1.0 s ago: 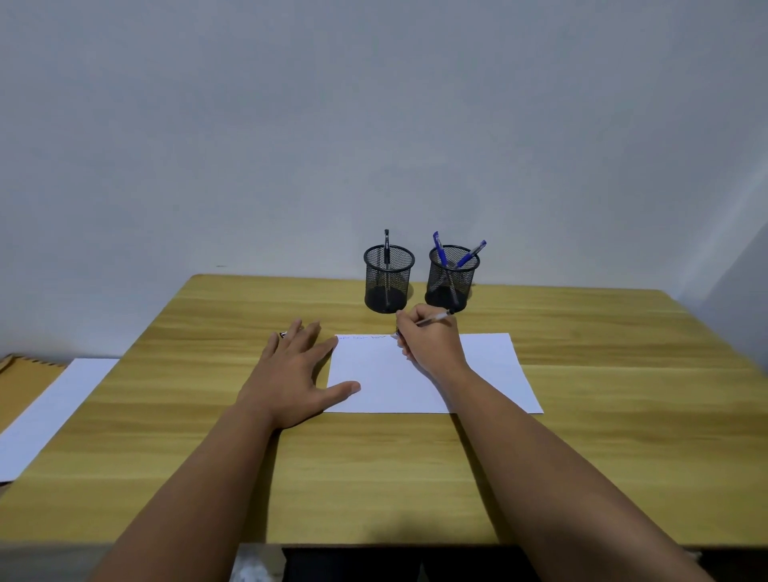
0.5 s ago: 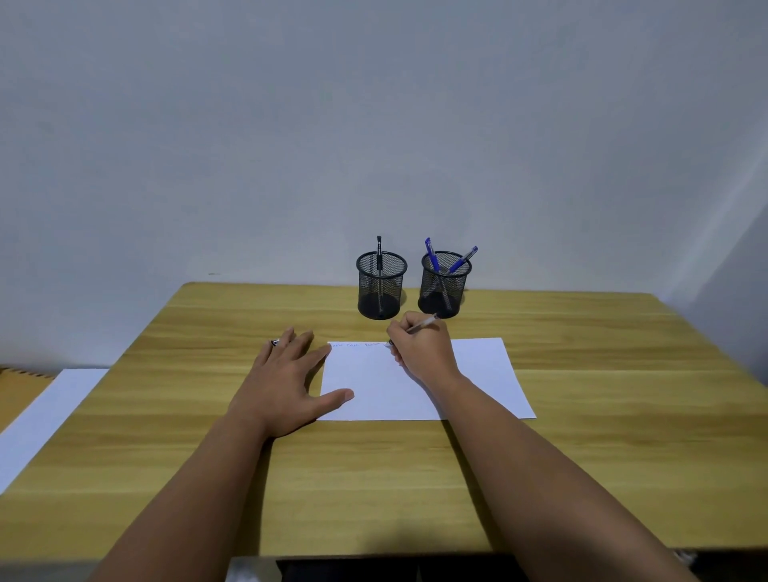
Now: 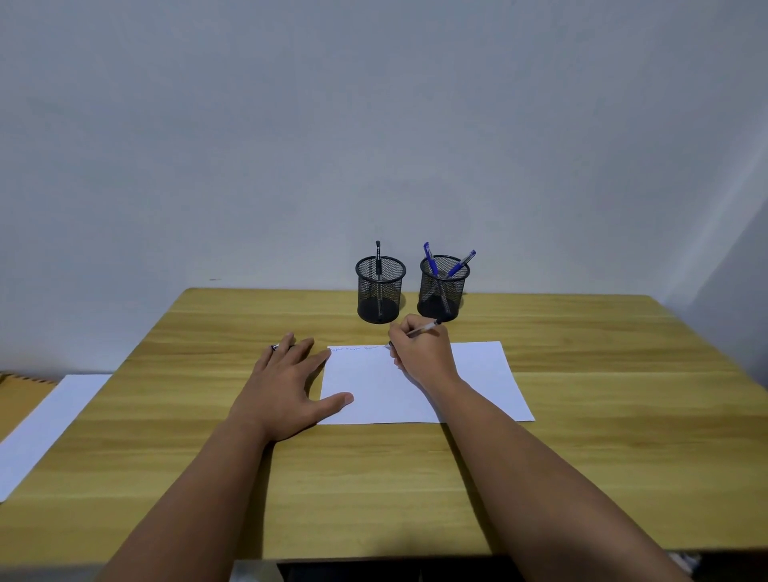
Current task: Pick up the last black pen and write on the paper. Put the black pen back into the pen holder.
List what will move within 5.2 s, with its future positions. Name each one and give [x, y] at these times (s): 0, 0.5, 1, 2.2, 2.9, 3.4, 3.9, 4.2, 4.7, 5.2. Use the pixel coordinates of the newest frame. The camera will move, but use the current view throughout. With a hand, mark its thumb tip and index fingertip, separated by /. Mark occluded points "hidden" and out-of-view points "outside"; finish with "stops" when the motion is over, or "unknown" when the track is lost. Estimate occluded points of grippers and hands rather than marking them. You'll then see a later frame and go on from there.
black pen: [419, 331] [428, 323] [419, 330] [420, 329] [424, 328] [425, 327] [429, 323] [464, 311] [465, 296] [423, 319]
black pen cap: [274, 348] [274, 348] [274, 348] [274, 348] [274, 348] [274, 348] [274, 348] [274, 348] [296, 346] [298, 340]
left hand: [347, 395]/[328, 347] [347, 395]/[328, 346] [347, 395]/[330, 346] [347, 394]/[330, 347] [347, 395]/[330, 347] [347, 394]/[330, 346] [347, 395]/[330, 348] [347, 395]/[330, 347] [299, 354]/[293, 336] [291, 341]/[294, 340]
right hand: [393, 330]/[401, 349] [400, 316]/[407, 334] [395, 326]/[405, 348] [400, 327]/[412, 347] [404, 327]/[417, 345] [405, 325]/[422, 343] [416, 327]/[425, 343] [438, 298]/[437, 315] [461, 286]/[462, 296] [429, 324]/[419, 319]

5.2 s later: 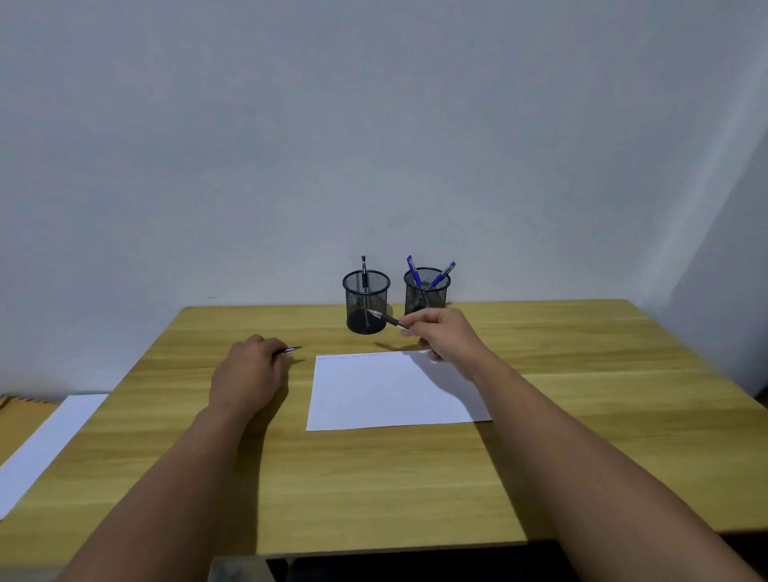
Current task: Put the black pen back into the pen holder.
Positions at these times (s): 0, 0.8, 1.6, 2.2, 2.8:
black pen: [406, 326] [388, 313] [395, 334] [410, 351] [391, 231]
black pen cap: [288, 350] [341, 310] [364, 335] [384, 334] [397, 193]
left hand: [281, 352]/[285, 351] [333, 314]/[343, 314] [351, 331]/[350, 348] [370, 322]/[370, 331] [368, 306]/[336, 275]
right hand: [412, 331]/[402, 327] [389, 317]/[385, 311] [393, 336]/[387, 333] [401, 349]/[389, 342] [393, 235]/[392, 231]

